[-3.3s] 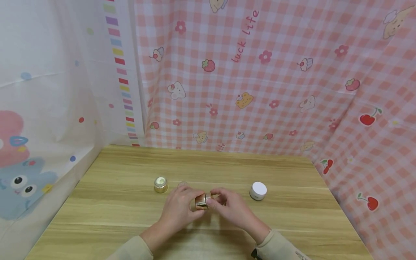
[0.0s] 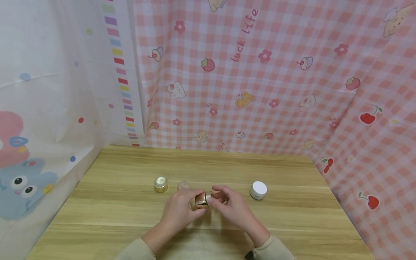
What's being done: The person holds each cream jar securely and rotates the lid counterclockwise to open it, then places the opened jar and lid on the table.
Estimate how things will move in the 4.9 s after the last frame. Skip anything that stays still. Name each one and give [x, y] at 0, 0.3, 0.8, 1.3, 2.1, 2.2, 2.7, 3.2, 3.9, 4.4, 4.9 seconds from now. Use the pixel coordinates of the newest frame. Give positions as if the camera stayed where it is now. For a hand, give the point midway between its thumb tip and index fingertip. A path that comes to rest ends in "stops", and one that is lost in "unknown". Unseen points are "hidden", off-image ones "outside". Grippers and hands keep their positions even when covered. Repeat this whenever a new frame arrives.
gold cream jar: [200, 201] [200, 201] [200, 201] [200, 201] [201, 202] [201, 202] [201, 203] [202, 201] [207, 194] [209, 189] [210, 185]
rose-gold jar lid: [209, 198] [208, 198] [209, 198] [209, 198] [209, 198] [209, 198] [210, 198] [214, 198] [227, 190] [230, 186] [227, 187]
left hand: [204, 198] [204, 198] [204, 198] [204, 198] [204, 199] [205, 199] [205, 200] [204, 198] [209, 191] [212, 188] [211, 185]
right hand: [208, 190] [208, 192] [209, 190] [207, 192] [208, 192] [208, 193] [209, 193] [212, 191] [221, 186] stops

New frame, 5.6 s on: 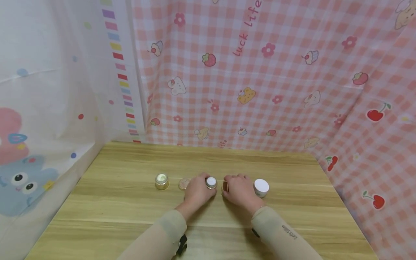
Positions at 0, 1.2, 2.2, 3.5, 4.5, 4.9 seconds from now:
cream jar with white lid: [261, 188] [259, 189] [256, 191] [227, 197] [219, 202] [219, 203]
left hand: [212, 182] [195, 207] [197, 212] [228, 195] [220, 199] [218, 200]
right hand: [223, 183] [254, 177] [251, 183] [228, 188] [220, 193] [221, 193]

